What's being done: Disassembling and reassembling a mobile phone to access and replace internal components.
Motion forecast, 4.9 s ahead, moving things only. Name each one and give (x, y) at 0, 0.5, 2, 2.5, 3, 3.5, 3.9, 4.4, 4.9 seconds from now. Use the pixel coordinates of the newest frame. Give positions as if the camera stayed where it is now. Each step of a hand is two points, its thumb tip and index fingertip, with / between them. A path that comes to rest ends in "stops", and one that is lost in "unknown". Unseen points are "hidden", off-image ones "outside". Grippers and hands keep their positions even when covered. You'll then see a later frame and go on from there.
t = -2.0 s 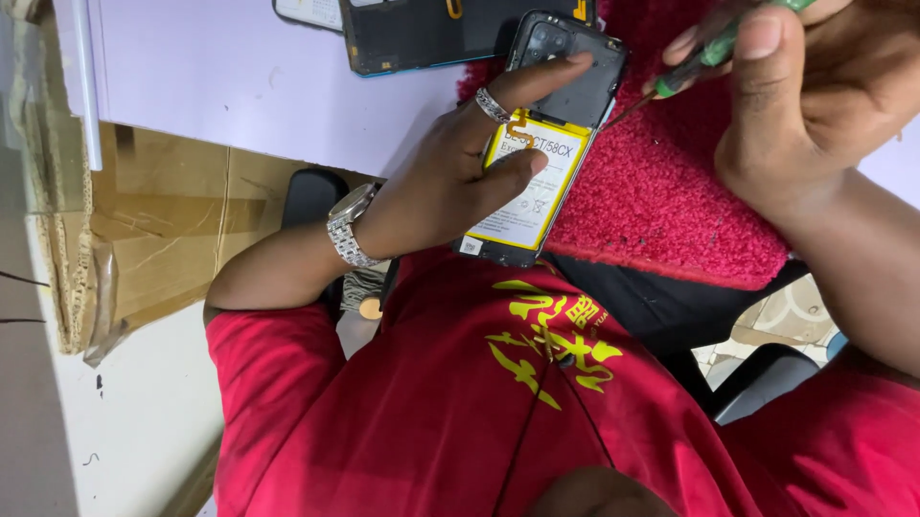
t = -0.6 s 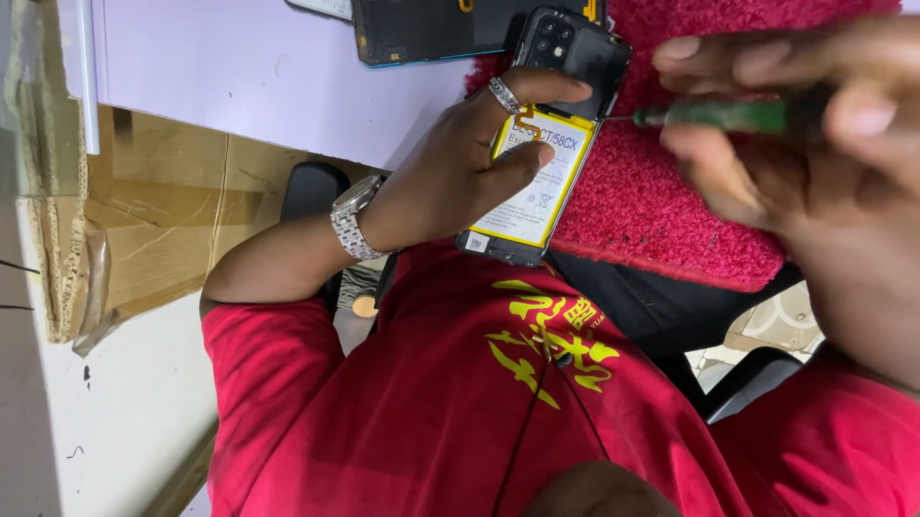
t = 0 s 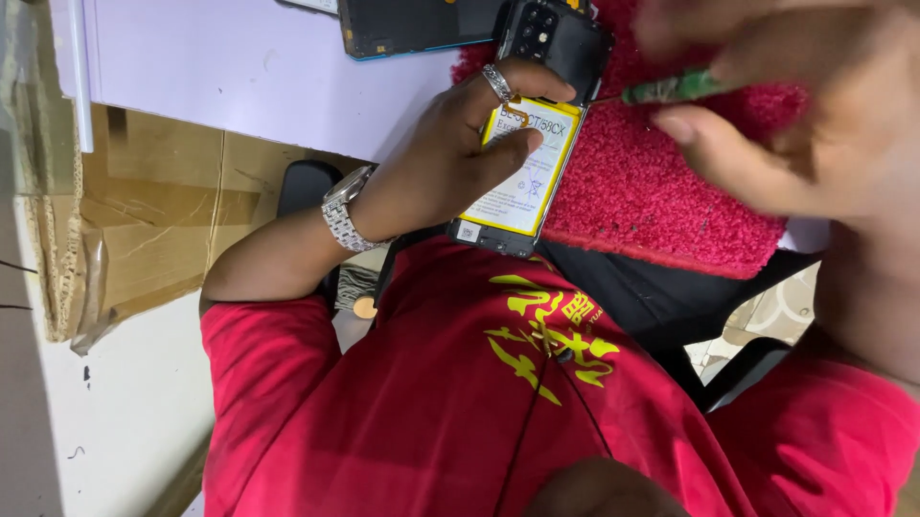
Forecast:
green and black screwdriver: (693, 86) (685, 94) (752, 65) (730, 69) (732, 69) (686, 6) (675, 8) (657, 12) (634, 31)
left hand: (531, 139)/(561, 98) (536, 137)/(504, 4) (538, 138)/(506, 9) (540, 136)/(515, 11) (543, 136)/(521, 17) (541, 136)/(513, 0) (547, 130)/outside (550, 130)/outside (549, 129)/outside
right hand: (658, 118)/(715, 85) (649, 126)/(685, 89) (777, 23)/(783, 30) (738, 42)/(797, 9) (755, 39)/(804, 22) outside outside outside (662, 18)/outside

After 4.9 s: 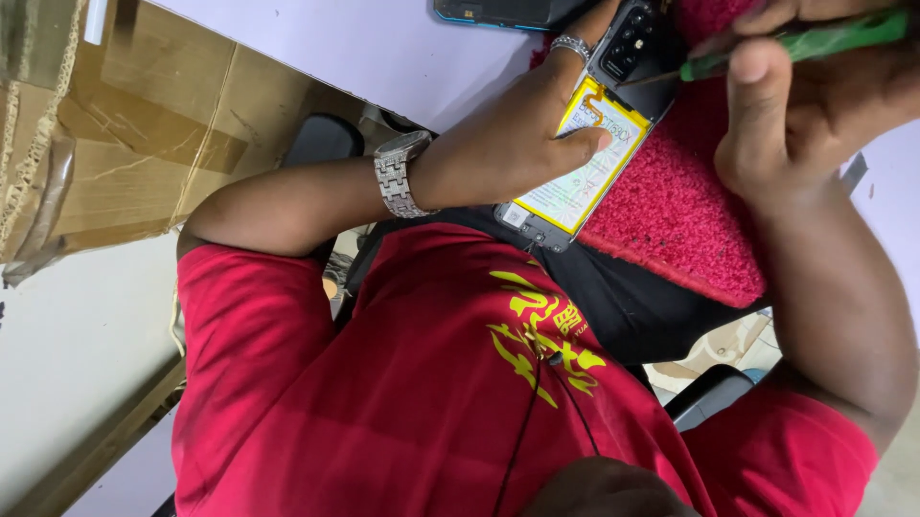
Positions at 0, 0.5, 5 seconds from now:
opened phone with yellow-edged battery: (594, 122) (593, 124) (605, 139)
green and black screwdriver: (747, 56) (722, 68) hidden
left hand: (604, 136)/(613, 5) (601, 135)/(611, 7) (602, 148)/(616, 44)
right hand: (763, 51)/(896, 13) (723, 87)/(762, 58) unknown

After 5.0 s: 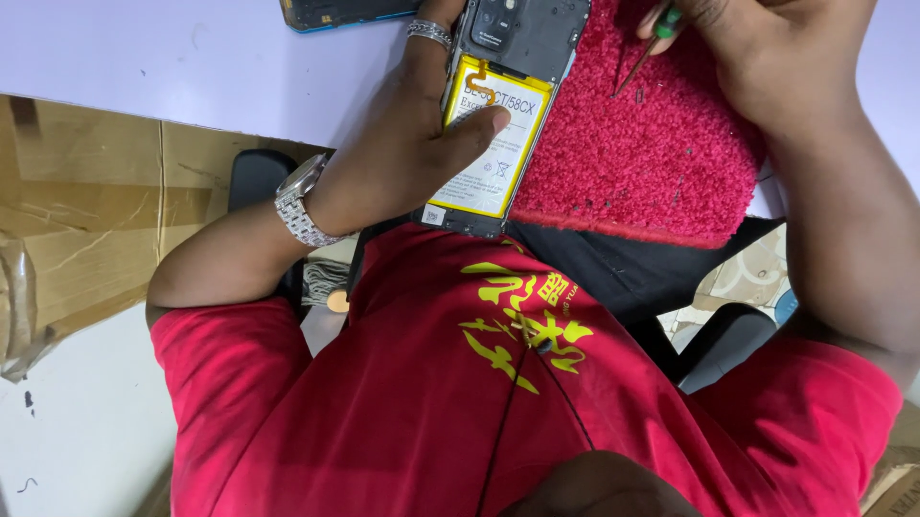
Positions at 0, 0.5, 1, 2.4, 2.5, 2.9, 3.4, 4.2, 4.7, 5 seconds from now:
opened phone with yellow-edged battery: (502, 105) (507, 98) (504, 91) (509, 91) (509, 91) (504, 90) (508, 81) (505, 86) (506, 95) (501, 97)
green and black screwdriver: hidden outside hidden outside outside (524, 30) outside outside outside outside
left hand: (502, 115)/outside (504, 112)/outside (513, 107)/outside (519, 108)/outside (520, 108)/outside (516, 100)/outside (512, 99)/(479, 18) (519, 100)/outside (508, 108)/(485, 5) (510, 112)/outside

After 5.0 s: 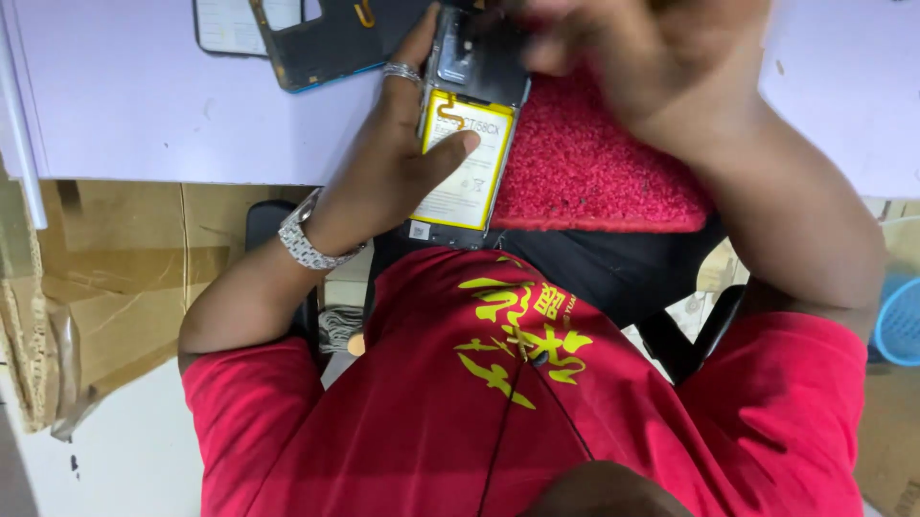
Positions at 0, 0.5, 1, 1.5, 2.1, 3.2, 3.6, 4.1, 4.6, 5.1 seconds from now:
opened phone with yellow-edged battery: (469, 126) (460, 185) (459, 183) (457, 184) (460, 178) (473, 145) stops
green and black screwdriver: (510, 11) (794, 15) hidden hidden hidden (780, 37) (789, 42) (773, 46) (752, 52) (713, 45)
left hand: (475, 137)/(430, 13) (472, 184)/(496, 84) (470, 180)/(498, 82) (469, 178)/(495, 81) (473, 174)/(494, 69) (602, 87)/(593, 68) (607, 67)/(609, 66) (609, 76)/(614, 69) (601, 39)/(605, 43) (596, 34)/(597, 41)
right hand: outside/(547, 28) (821, 1)/(850, 41) outside outside outside (745, 26)/outside (761, 28)/outside (757, 36)/outside (721, 32)/outside (680, 31)/outside

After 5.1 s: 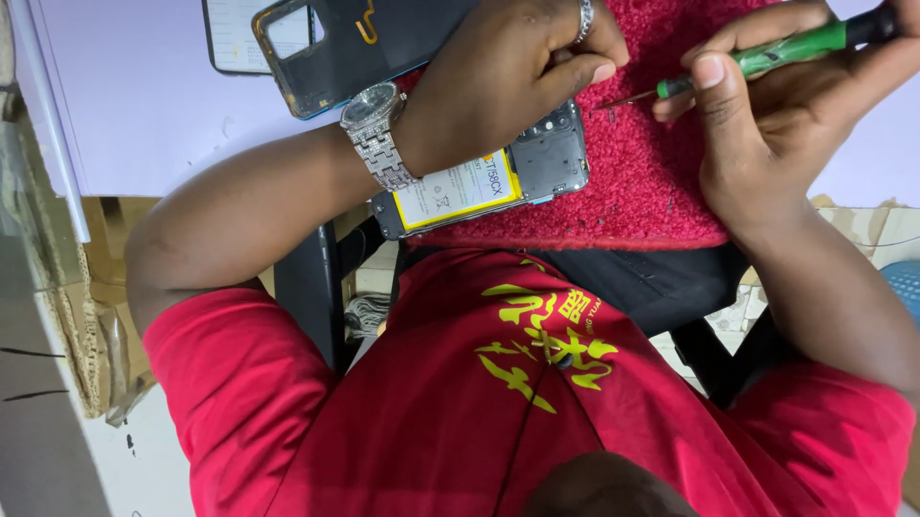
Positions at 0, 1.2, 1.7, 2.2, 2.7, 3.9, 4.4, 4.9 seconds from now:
green and black screwdriver: (750, 65) (752, 66) (766, 65) (774, 69) (781, 70) (774, 87) (725, 38) (689, 51)
left hand: (610, 60)/(613, 66) (593, 62)/(609, 64) (592, 100)/(599, 94) (597, 101)/(581, 115) (603, 96)/(585, 108) (573, 151)/(555, 133) (556, 251)/(562, 157) (563, 242)/(561, 158)
right hand: (714, 45)/outside (709, 48)/outside (733, 53)/outside (746, 56)/(863, 12) (744, 48)/(892, 4) (722, 78)/(903, 19) (690, 32)/outside (635, 63)/outside

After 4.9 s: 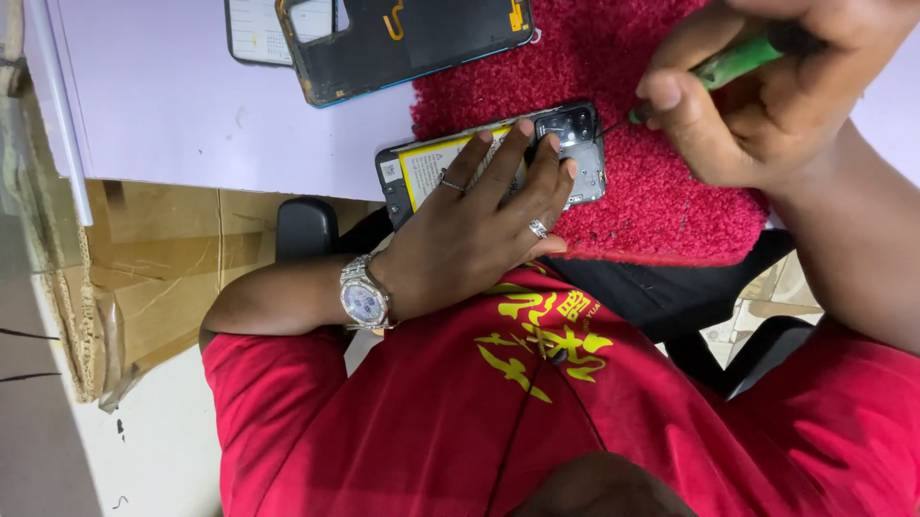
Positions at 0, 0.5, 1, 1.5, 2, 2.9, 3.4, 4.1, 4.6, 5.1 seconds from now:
green and black screwdriver: (716, 73) (685, 125) (693, 123) (687, 127) (691, 123) (673, 104) (670, 105) (689, 63) (675, 50) (692, 47)
left hand: (570, 252)/(574, 169) (566, 253)/(569, 171) (568, 253)/(570, 171) (566, 253)/(570, 171) (567, 253)/(570, 172) (567, 249)/(568, 168) (566, 248)/(568, 167) (536, 219)/(571, 169) stops
right hand: (659, 81)/(721, 4) (671, 136)/(699, 83) (684, 134)/(718, 81) (675, 139)/(703, 80) (683, 138)/(716, 72) (616, 170)/(653, 87) (623, 158)/(653, 48) (614, 136)/outside (638, 88)/outside (627, 106)/outside

